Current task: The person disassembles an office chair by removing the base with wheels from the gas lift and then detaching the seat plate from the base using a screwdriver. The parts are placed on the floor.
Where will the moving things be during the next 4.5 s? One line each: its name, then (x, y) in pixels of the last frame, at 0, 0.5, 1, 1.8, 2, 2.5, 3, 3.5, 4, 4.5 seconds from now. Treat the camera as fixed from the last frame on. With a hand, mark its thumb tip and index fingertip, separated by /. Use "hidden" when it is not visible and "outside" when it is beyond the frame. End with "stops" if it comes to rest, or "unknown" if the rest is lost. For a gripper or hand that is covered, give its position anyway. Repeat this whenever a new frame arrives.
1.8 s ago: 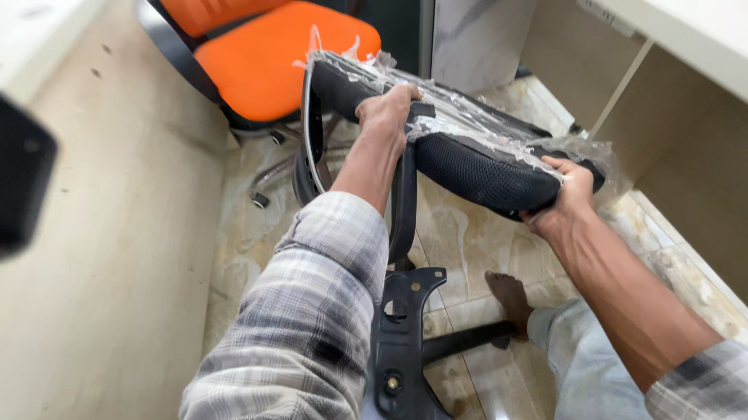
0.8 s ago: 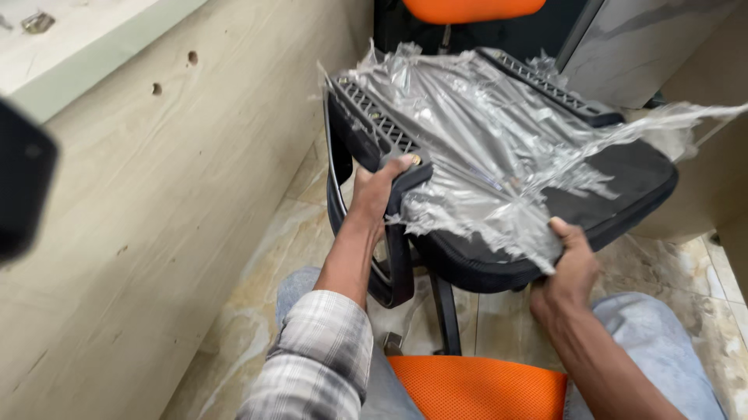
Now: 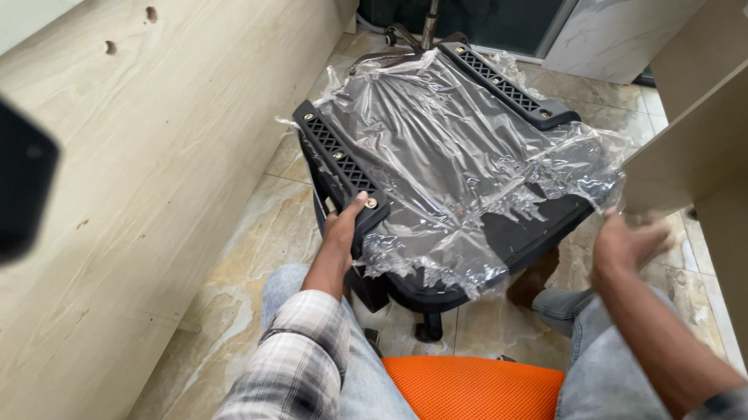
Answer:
black chair seat with armrests and torn plastic wrap: (446, 169) (468, 170) (474, 185) (470, 185) (469, 189) (517, 197) (520, 199) (496, 193) (492, 180) (488, 191)
black-handled screwdriver: hidden hidden hidden hidden hidden outside outside outside (663, 214) (642, 258)
left hand: (363, 194)/(367, 200) (364, 169)/(367, 188) (377, 172)/(364, 179) (437, 195)/(405, 164) (472, 193)/(458, 176) outside/(704, 229) outside (598, 238)/(573, 222) (407, 176)/(369, 156) (402, 175)/(360, 167)
right hand: (605, 213)/(634, 212) (583, 131)/(593, 164) (604, 199)/(617, 227) (608, 227)/(636, 223) (664, 215)/(680, 206) outside outside outside (664, 154)/(687, 145) (609, 201)/(614, 215)

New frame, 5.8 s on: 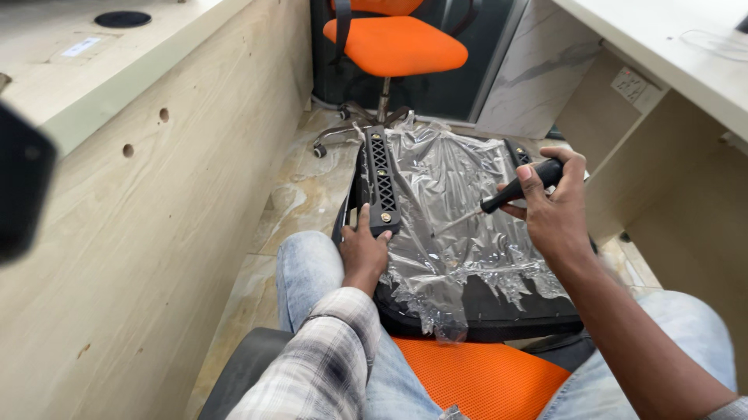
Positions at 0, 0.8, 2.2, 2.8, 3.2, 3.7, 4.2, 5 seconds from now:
black chair seat with armrests and torn plastic wrap: (462, 228) (453, 224) (456, 216) (453, 215) (453, 215) (456, 216) (451, 207) (451, 207)
black-handled screwdriver: (503, 198) (450, 207) (433, 189) (414, 188) (409, 185) (401, 180) (400, 183) (399, 172)
left hand: (390, 232)/(366, 202) (388, 244)/(389, 225) (390, 236)/(381, 218) (388, 230)/(384, 221) (386, 228)/(382, 224) (386, 230)/(381, 222) (406, 197)/(397, 176) (404, 183)/(394, 178)
right hand: (522, 169)/(540, 154) (456, 200)/(473, 164) (446, 176)/(462, 150) (417, 174)/(434, 148) (407, 172)/(427, 147) (397, 161)/(411, 143) (393, 172)/(401, 151) (392, 162)/(394, 143)

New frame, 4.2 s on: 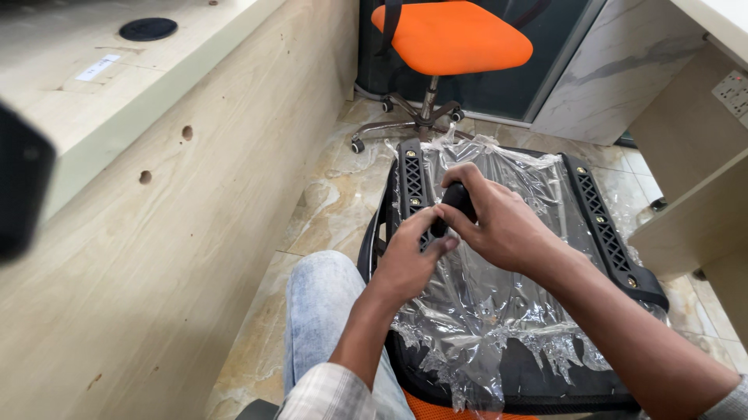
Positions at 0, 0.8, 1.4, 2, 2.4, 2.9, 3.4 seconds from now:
black-handled screwdriver: (444, 219) (446, 206) (424, 211) (433, 211) (441, 202) (453, 204) (448, 207)
left hand: (450, 237)/(441, 208) (450, 219)/(437, 210) (439, 218)/(423, 198) (448, 223)/(436, 188) (456, 218)/(439, 195) (450, 215)/(446, 190) (456, 218)/(446, 195)
right hand: (439, 211)/(451, 183) (438, 200)/(443, 173) (418, 208)/(419, 183) (437, 200)/(440, 179) (447, 202)/(448, 171) (456, 202)/(464, 170) (448, 195)/(460, 173)

